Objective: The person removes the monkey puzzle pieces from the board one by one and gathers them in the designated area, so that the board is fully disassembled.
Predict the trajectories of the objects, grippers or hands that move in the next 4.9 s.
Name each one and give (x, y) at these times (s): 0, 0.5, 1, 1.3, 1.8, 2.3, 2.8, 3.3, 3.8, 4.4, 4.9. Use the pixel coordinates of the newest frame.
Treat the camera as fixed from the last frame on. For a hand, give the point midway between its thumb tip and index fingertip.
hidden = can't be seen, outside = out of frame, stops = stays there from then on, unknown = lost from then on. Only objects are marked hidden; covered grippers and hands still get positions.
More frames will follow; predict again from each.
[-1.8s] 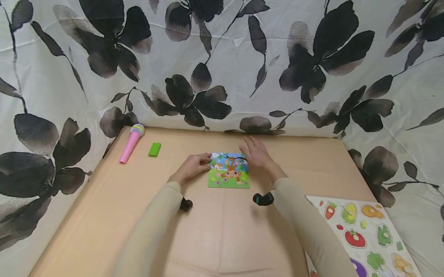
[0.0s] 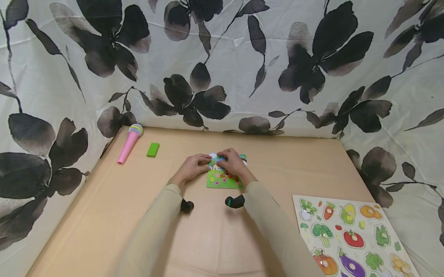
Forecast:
puzzle piece with sky and green leaves: (216, 159) (217, 159) (217, 159) (217, 160) (217, 161) (226, 153) (253, 148) (262, 151) (258, 151) stops
right hand: (215, 158) (214, 159) (214, 159) (214, 160) (213, 162) (224, 151) (252, 147) (263, 152) (259, 151) stops

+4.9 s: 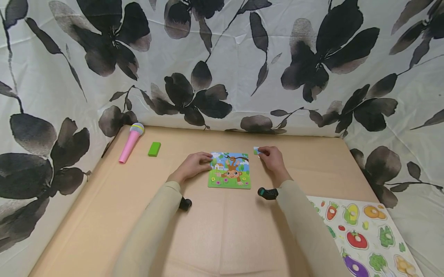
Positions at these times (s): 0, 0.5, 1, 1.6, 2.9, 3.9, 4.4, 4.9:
right hand: (258, 152) (258, 151) (235, 153) (228, 158) (222, 160) (226, 158) stops

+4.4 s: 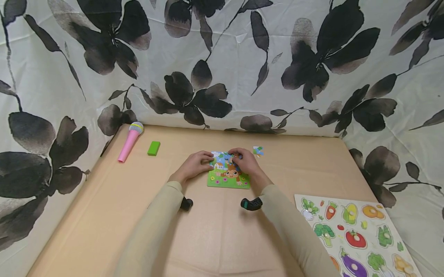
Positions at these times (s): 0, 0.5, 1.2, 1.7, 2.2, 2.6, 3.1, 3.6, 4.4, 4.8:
puzzle piece with branch and monkey tail: (228, 157) (228, 157) (232, 154) (248, 151) (268, 152) (272, 153) stops
right hand: (229, 155) (229, 157) (233, 153) (249, 151) (271, 151) (275, 151) (276, 151) (275, 152) (267, 149) (246, 154)

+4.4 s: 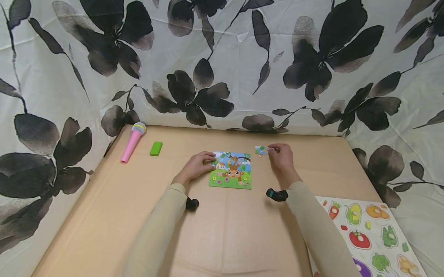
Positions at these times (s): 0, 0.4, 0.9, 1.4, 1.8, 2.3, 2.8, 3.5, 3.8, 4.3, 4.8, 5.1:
puzzle piece with sky and branch end: (243, 159) (243, 159) (243, 159) (240, 159) (240, 159) (240, 159) (240, 160) (242, 161) (243, 160) (243, 160) (245, 158) (253, 155)
right hand: (269, 149) (248, 154) (241, 160) (237, 164) (237, 164) (237, 164) (237, 164) (238, 163) (239, 162) (239, 162) (242, 159) (251, 154)

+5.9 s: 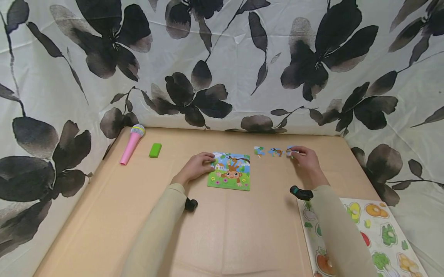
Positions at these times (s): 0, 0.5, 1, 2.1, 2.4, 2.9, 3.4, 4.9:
right hand: (291, 150) (293, 152) (293, 153) (247, 152) (230, 159) (224, 164) (219, 167) (218, 171)

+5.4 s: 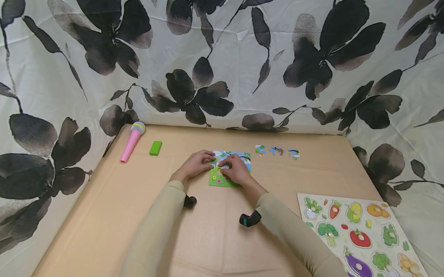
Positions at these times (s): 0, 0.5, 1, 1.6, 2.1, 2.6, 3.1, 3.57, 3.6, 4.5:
puzzle piece with white house: (221, 167) (223, 166) (227, 163) (257, 161) (263, 162) (260, 160) stops
right hand: (218, 170) (218, 168) (224, 163) (256, 160) (264, 161) (261, 160) (261, 161) (260, 161) (260, 161) (256, 159)

